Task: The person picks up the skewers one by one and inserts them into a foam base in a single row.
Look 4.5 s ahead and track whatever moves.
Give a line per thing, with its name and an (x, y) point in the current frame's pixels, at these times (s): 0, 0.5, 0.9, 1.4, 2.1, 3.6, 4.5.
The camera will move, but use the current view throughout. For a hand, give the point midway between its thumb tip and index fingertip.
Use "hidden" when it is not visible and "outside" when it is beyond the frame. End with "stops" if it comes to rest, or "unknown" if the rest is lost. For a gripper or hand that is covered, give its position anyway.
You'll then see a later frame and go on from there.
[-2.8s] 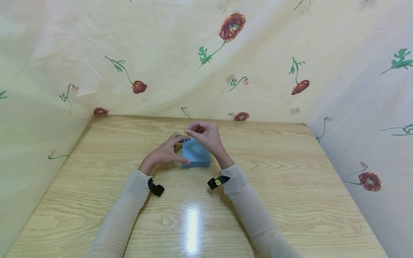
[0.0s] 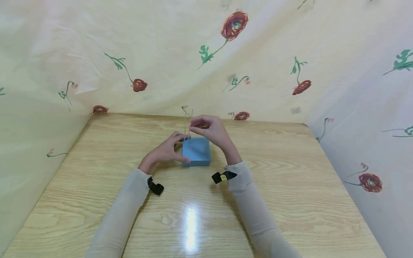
thin wooden skewer: hidden hidden (224, 145) (224, 145) (225, 145) (234, 140) (238, 141)
right hand: (197, 126) (210, 126) (224, 133) (234, 145) (233, 148) (244, 143) (249, 143)

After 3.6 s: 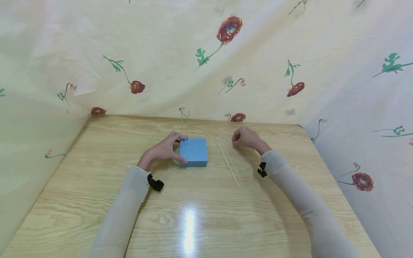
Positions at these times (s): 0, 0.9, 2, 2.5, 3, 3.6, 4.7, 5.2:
thin wooden skewer: (230, 140) (234, 141) (225, 124) (223, 117) (219, 113) (212, 113) (195, 124) (194, 125)
right hand: (241, 144) (245, 143) (234, 129) (229, 124) (222, 119) (213, 123) (198, 131) (197, 132)

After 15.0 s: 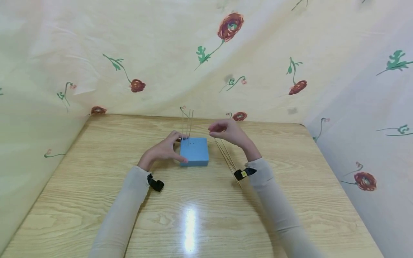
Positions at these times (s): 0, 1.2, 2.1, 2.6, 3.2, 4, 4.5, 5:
thin wooden skewer: (230, 160) (231, 160) (239, 147) (241, 148) (240, 146) (235, 138) (228, 129) (222, 123)
right hand: (216, 133) (236, 153) (250, 148) (251, 149) (247, 148) (240, 136) (236, 131) (228, 126)

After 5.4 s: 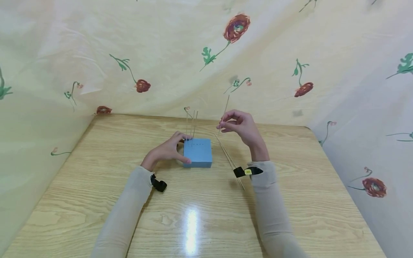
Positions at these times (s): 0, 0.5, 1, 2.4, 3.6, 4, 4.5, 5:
thin wooden skewer: (223, 117) (215, 118) (210, 120) (201, 126) stops
right hand: (228, 123) (219, 123) (214, 125) (206, 128) stops

